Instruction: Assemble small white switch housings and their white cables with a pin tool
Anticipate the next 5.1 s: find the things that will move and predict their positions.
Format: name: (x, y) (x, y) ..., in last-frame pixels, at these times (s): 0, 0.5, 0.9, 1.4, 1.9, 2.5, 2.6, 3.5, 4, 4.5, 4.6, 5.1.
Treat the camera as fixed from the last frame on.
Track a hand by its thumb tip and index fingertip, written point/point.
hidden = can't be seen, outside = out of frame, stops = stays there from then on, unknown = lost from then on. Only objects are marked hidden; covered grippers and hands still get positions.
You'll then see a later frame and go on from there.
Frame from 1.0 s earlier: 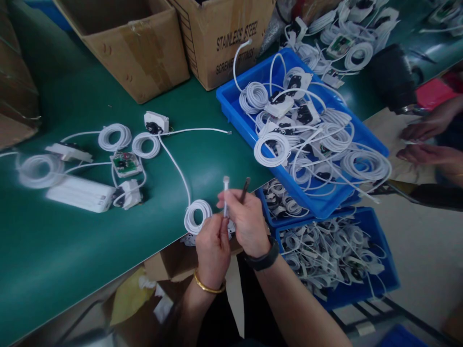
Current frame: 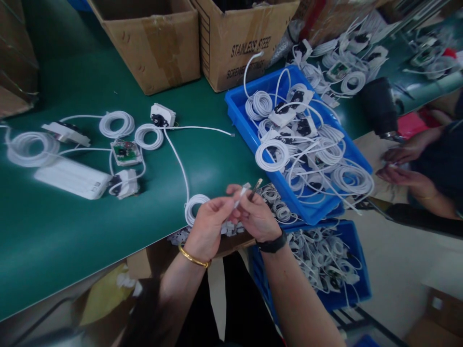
thin dark metal pin tool: (255, 190) (279, 193) (280, 201) (281, 205) (281, 204) (269, 201) (282, 197) (297, 228) (280, 237) (272, 246) (268, 247) (268, 248)
white switch housing with coiled cable: (197, 209) (193, 210) (193, 211) (195, 211) (196, 209) (199, 210) (198, 211) (206, 209) stops
left hand: (240, 199)/(240, 206) (243, 204)/(242, 208) (253, 207)/(250, 213) (253, 207)/(247, 215) (252, 207)/(254, 212) (248, 206)/(251, 193) (247, 204)/(247, 192) (257, 201)/(252, 191) (257, 199)/(252, 190) (255, 202)/(254, 191) (254, 203)/(253, 191) (254, 204)/(250, 193)
right hand: (241, 195)/(235, 200) (261, 191)/(257, 191) (258, 201)/(258, 202) (255, 203)/(256, 204) (256, 201)/(255, 200) (251, 202)/(250, 195) (269, 197)/(261, 200) (286, 216)/(281, 209) (265, 222)/(261, 212) (258, 228)/(251, 217) stops

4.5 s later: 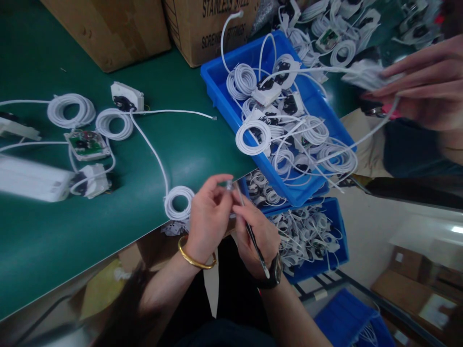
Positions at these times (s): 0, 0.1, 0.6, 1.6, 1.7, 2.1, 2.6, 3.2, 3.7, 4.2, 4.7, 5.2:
thin dark metal pin tool: (252, 236) (248, 237) (248, 239) (251, 243) (249, 241) (254, 239) (249, 244) (248, 241) (267, 258) (263, 226) (260, 204) (244, 200)
left hand: (234, 191)/(233, 179) (234, 192)/(233, 179) (233, 193)/(230, 181) (235, 194)/(233, 183) (235, 195)/(232, 183) (235, 195)/(232, 184) (233, 196)/(231, 184) (231, 195)/(230, 183) (228, 191)/(220, 173) (234, 203)/(228, 191) (233, 201)/(228, 190) (222, 201)/(226, 202)
right hand: (239, 217)/(230, 207) (238, 218)/(228, 207) (237, 220)/(227, 208) (239, 223)/(228, 211) (239, 223)/(228, 211) (242, 224)/(230, 214) (237, 224)/(228, 215) (236, 225)/(227, 215) (248, 239)/(249, 208) unknown

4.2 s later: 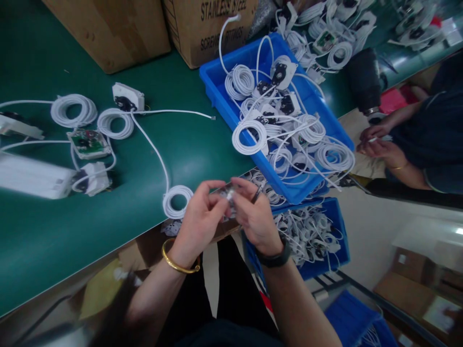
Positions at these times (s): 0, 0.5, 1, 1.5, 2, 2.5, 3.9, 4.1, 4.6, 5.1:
thin dark metal pin tool: (258, 219) (256, 199) (241, 195) (232, 191) (231, 186) (238, 191) (221, 191) (220, 192) (225, 191) (225, 187)
white switch housing with coiled cable: (178, 202) (179, 200) (174, 202) (171, 207) (172, 208) (173, 209) (165, 206) (161, 208) stops
left hand: (231, 197)/(226, 186) (230, 195)/(226, 186) (220, 197)/(224, 198) (207, 206)/(212, 211) (201, 206)/(206, 216) (209, 208)/(214, 215) (201, 200)/(203, 208) (200, 202)/(202, 209) (203, 210)/(204, 214) (202, 212)/(204, 214)

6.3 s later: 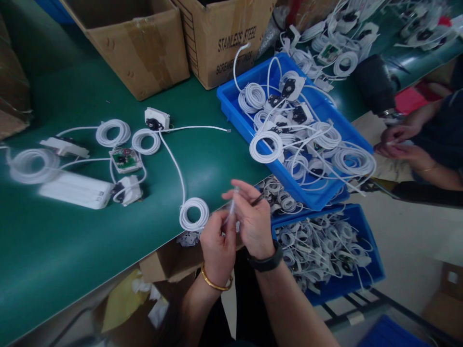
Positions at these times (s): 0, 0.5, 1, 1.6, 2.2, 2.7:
thin dark metal pin tool: (257, 200) (250, 207) (252, 205) (236, 199) (233, 202) (242, 221)
white switch housing with coiled cable: (194, 214) (190, 214) (194, 215) (195, 212) (188, 217) (184, 225)
left hand: (233, 217)/(234, 218) (230, 215)/(231, 217) (230, 216)/(228, 211) (215, 203)/(218, 212) (218, 211)/(219, 216) unknown
right hand: (235, 193)/(233, 182) (228, 204)/(222, 208) (230, 197)/(224, 202) (216, 195)/(210, 200) (214, 200)/(210, 207) (216, 210)/(213, 225)

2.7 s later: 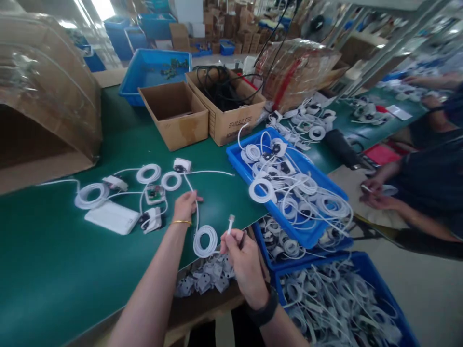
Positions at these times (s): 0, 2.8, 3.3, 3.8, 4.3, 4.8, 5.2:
thin dark metal pin tool: (242, 240) (226, 252) (259, 252) (247, 232) (242, 226) (249, 222) (248, 226)
white switch housing with coiled cable: (205, 241) (316, 202) stops
white switch housing with coiled cable: (171, 180) (182, 196) (181, 195) (192, 219) (194, 223) stops
right hand: (227, 231)/(223, 243) (215, 246)/(215, 252) (245, 246)/(245, 250) (228, 226)/(227, 225) (222, 223)/(225, 229) (233, 222)/(235, 225) (230, 228)/(233, 228)

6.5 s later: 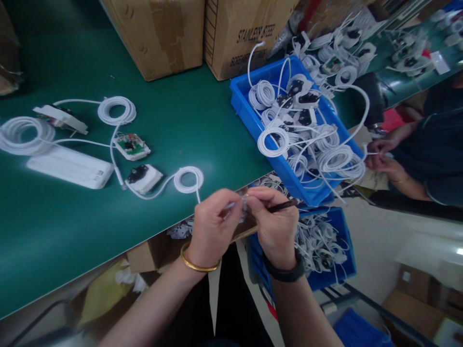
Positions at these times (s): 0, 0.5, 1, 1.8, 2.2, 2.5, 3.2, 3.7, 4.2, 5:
thin dark metal pin tool: (281, 205) (277, 203) (260, 197) (263, 191) (268, 190) (271, 190) (275, 194) (274, 202) (270, 196) (285, 194)
white switch housing with coiled cable: (188, 179) (190, 180) (192, 180) (195, 175) (196, 175) (199, 175) stops
left hand: (242, 203)/(243, 209) (236, 197)/(240, 199) (234, 193)/(235, 199) (240, 194)/(236, 192) (233, 187)/(233, 190) (240, 187)/(236, 193) (240, 192)/(240, 194) (242, 201)/(250, 192) (239, 202)/(233, 203) (246, 200)/(245, 212)
right hand: (247, 198)/(250, 198) (246, 196)/(245, 190) (233, 196)/(239, 187) (237, 188)/(243, 184) (241, 184)/(242, 184) (243, 185)/(243, 178) (246, 190)/(247, 186) (247, 197)/(246, 194) (247, 194)/(246, 192) (257, 193)/(257, 192)

